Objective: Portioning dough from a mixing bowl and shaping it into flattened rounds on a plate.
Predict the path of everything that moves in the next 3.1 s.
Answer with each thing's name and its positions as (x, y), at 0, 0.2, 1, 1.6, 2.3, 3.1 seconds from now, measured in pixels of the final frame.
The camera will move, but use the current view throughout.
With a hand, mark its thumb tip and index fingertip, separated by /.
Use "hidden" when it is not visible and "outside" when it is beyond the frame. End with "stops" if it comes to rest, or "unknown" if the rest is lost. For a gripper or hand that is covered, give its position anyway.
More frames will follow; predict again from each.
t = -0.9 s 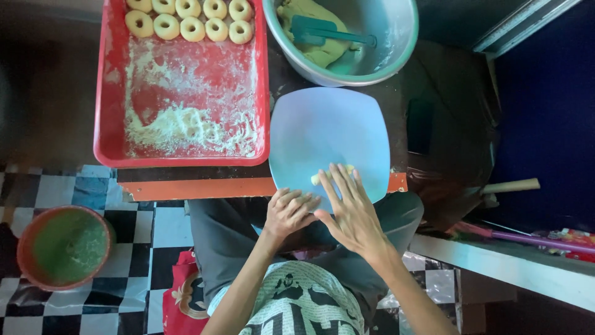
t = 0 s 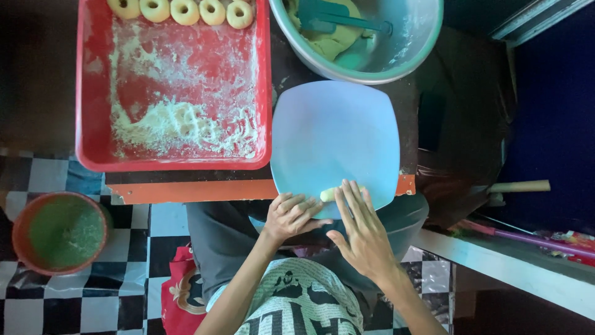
small pale yellow dough piece: (340, 193) (337, 181) (331, 166) (326, 155) (346, 194) (340, 186)
right hand: (326, 234)/(336, 190) (318, 212)/(328, 168) (275, 110)/(280, 56) (296, 159)/(305, 112) (335, 234)/(332, 197) (322, 228)/(329, 183)

